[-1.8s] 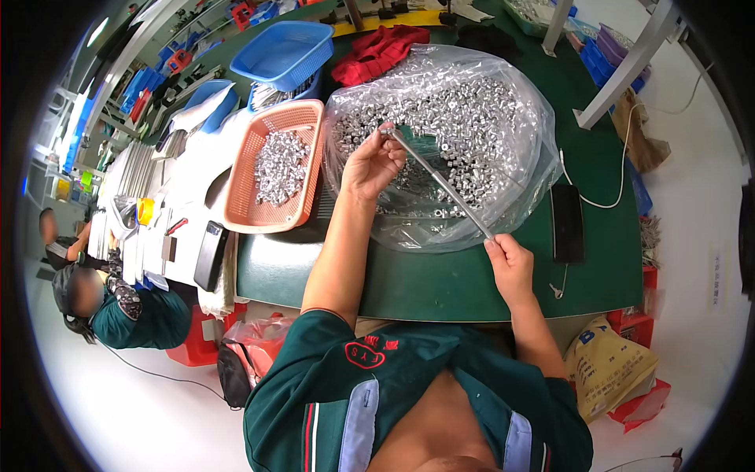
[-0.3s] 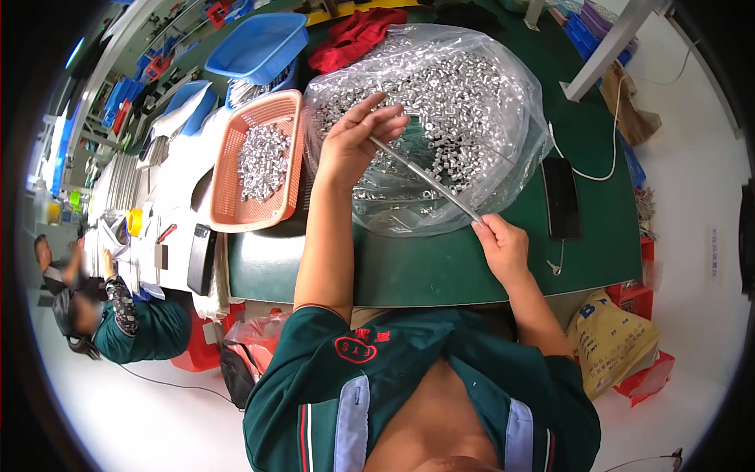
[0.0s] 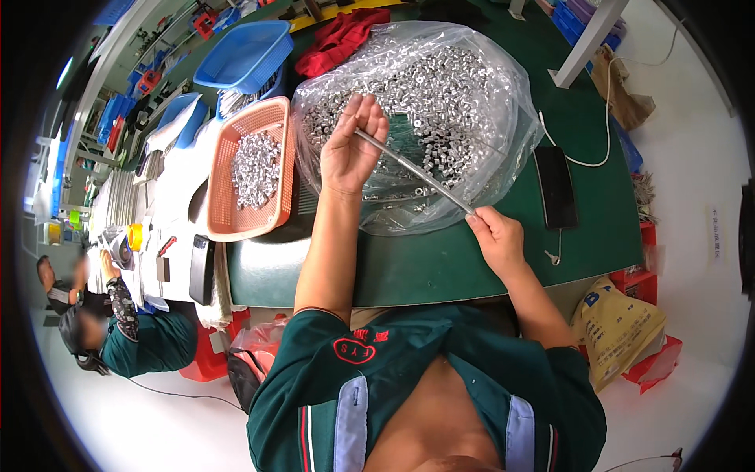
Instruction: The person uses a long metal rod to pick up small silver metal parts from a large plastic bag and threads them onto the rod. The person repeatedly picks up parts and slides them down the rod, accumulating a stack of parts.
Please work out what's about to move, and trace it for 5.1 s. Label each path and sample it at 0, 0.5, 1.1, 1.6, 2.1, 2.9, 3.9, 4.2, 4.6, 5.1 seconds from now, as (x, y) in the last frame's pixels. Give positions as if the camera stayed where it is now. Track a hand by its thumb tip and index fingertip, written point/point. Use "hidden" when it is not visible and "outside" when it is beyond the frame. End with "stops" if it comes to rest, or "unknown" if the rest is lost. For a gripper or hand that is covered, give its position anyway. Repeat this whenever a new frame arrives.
long metal rod: (418, 172) (451, 139) (448, 140) (444, 143) (434, 150) (420, 160) (419, 161) (442, 143) stops
left hand: (341, 116)/(358, 97) (412, 135)/(414, 124) (416, 140)/(419, 131) (415, 143)/(423, 133) (354, 112)/(365, 107) (352, 114)/(354, 109) (362, 120)/(365, 115) (392, 125)/(394, 121) (413, 145)/(418, 133) (424, 143)/(428, 133)
right hand: (471, 217)/(478, 220) (487, 204)/(488, 210) (486, 206)/(487, 213) (483, 206)/(486, 213) (479, 210)/(483, 215) (474, 214)/(479, 218) (471, 214)/(475, 220) (482, 208)/(482, 212) stops

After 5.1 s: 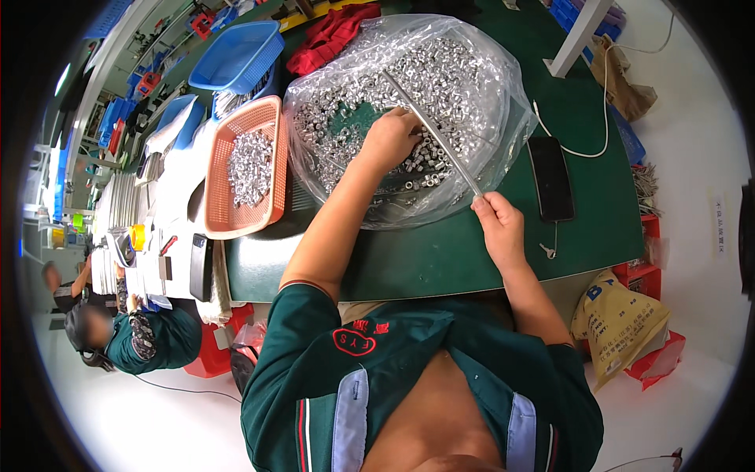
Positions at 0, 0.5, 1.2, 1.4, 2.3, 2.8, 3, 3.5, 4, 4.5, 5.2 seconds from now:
long metal rod: (435, 132) (435, 134) (417, 147) (412, 152) (410, 155) (411, 154) (411, 152) (413, 149) (406, 158) (414, 154) (413, 154)
left hand: (416, 136)/(419, 125) (416, 140)/(416, 129) (333, 107)/(347, 103) (330, 109)/(340, 105) (336, 111)/(340, 105) (334, 111)/(336, 107) (340, 110)/(341, 105) (344, 108)/(346, 100) (332, 116)/(342, 105) (343, 115)/(353, 106) (342, 114)/(352, 106)
right hand: (476, 199)/(477, 205) (475, 199)/(478, 206) (469, 205)/(473, 209) stops

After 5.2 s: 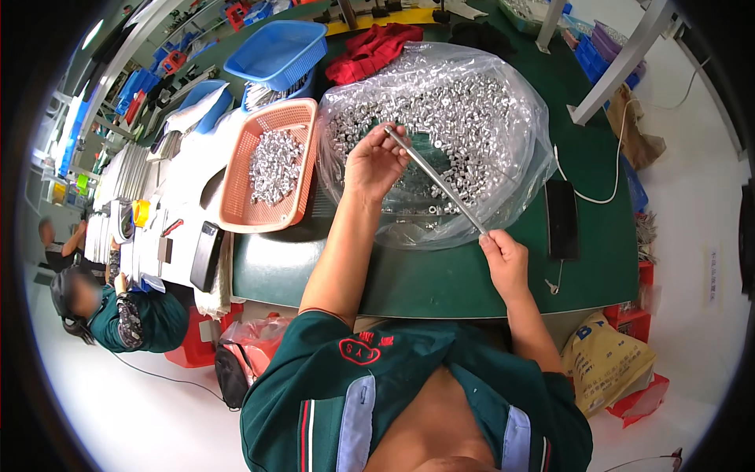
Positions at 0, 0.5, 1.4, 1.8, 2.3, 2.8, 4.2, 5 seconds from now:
long metal rod: (439, 181) (449, 174) (454, 168) (442, 177) (436, 181) (438, 185) (432, 187) (443, 178)
left hand: (379, 130)/(389, 124) (409, 135)/(416, 138) (439, 187)/(440, 176) (372, 132)/(385, 132) (369, 132)/(381, 129) (374, 137)/(388, 135) (371, 130)/(384, 138) (345, 121)/(386, 128)

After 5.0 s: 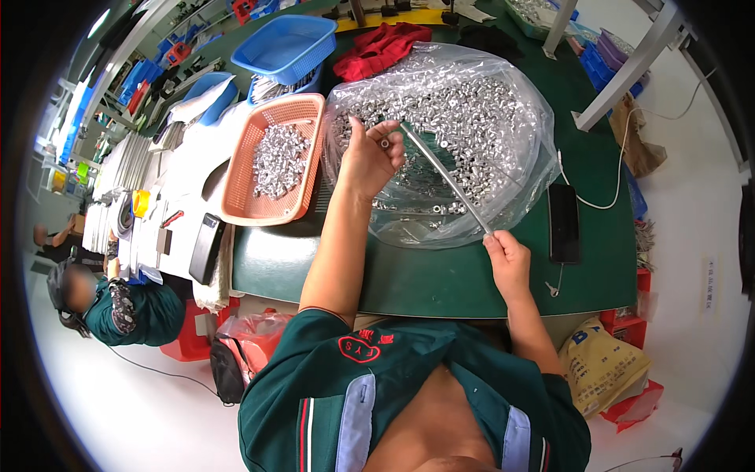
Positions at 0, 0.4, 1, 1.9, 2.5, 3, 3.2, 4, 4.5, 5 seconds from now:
long metal rod: (448, 178) (439, 187) (434, 189) (436, 190) (442, 184) (338, 153) (315, 175) (497, 146) (464, 165) (438, 181)
left hand: (354, 117)/(395, 126) (359, 119)/(394, 115) (375, 125)/(377, 107) (379, 129)/(399, 117) (383, 125)/(409, 121) (367, 189)/(389, 195) (329, 179)/(345, 191) (368, 149)/(379, 125) (439, 169)/(438, 163) (383, 127)/(389, 125)
right hand: (486, 237)/(489, 242) (483, 239)/(488, 245) (482, 240)/(486, 243) (482, 241)/(487, 246) (479, 240)/(481, 248) (385, 196)/(384, 207) (332, 195)/(334, 204) (502, 224)/(501, 242) (486, 235)/(491, 249) (485, 239)/(481, 244)

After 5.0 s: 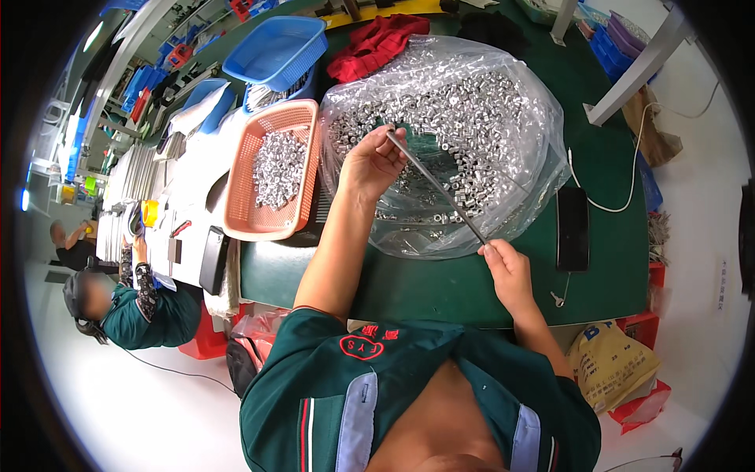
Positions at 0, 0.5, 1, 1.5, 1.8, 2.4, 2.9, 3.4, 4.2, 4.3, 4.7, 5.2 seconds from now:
long metal rod: (439, 186) (443, 193) (480, 168) (453, 184) (440, 190) (468, 174) (473, 171) (471, 171) (445, 188) (449, 191) (475, 171) (472, 172)
left hand: (379, 133)/(385, 129) (393, 142)/(395, 139) (444, 187)/(444, 176) (392, 141)/(395, 141) (378, 136)/(378, 132) (446, 182)/(452, 168) (447, 174)/(455, 167) (442, 168)/(444, 159) (388, 129)/(383, 125) (395, 134)/(391, 129) (444, 173)/(444, 155) (441, 182)/(444, 173)
right hand: (489, 248)/(485, 252) (486, 253)/(486, 254) (503, 245)/(497, 249) (494, 248)/(492, 251) (488, 252)/(489, 255) (498, 245)/(494, 248) (500, 246)/(495, 250) (499, 245)/(495, 248) (489, 249)/(491, 251) (490, 250)/(490, 252) (499, 246)/(495, 247) (499, 246)/(495, 249)

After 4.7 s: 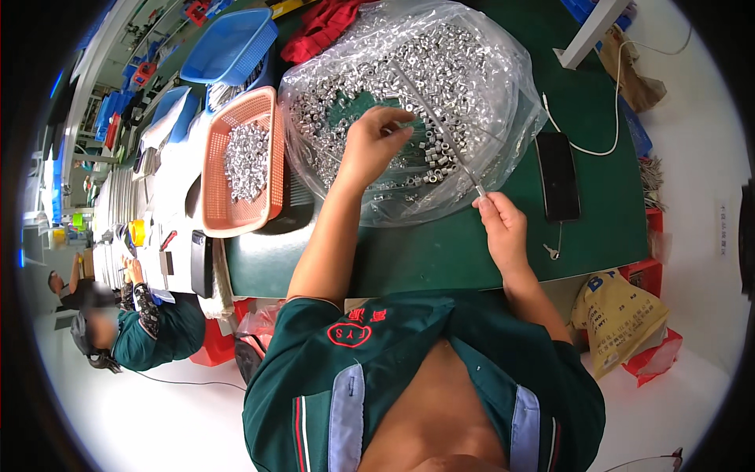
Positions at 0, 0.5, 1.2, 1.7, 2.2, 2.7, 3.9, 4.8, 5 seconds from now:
long metal rod: (442, 127) (439, 129) (406, 156) (412, 148) (432, 132) (434, 132) (398, 165) (407, 156) (407, 154)
small silver metal ring: hidden hidden (410, 158) (409, 144) (441, 144) (443, 143) (412, 174) (424, 169) (424, 167)
left hand: (409, 135)/(407, 116) (410, 145)/(411, 135) (324, 110)/(332, 103) (402, 153)/(399, 143) (412, 181)/(417, 171) (415, 186)/(420, 173) (320, 126)/(332, 123) (302, 114)/(345, 104) (311, 112)/(338, 100)
right hand: (480, 201)/(477, 204) (480, 201)/(477, 205) (469, 210)/(471, 213) (469, 207)/(471, 207) (477, 202)/(473, 205) (477, 203)/(474, 204) (464, 213)/(467, 212) stops

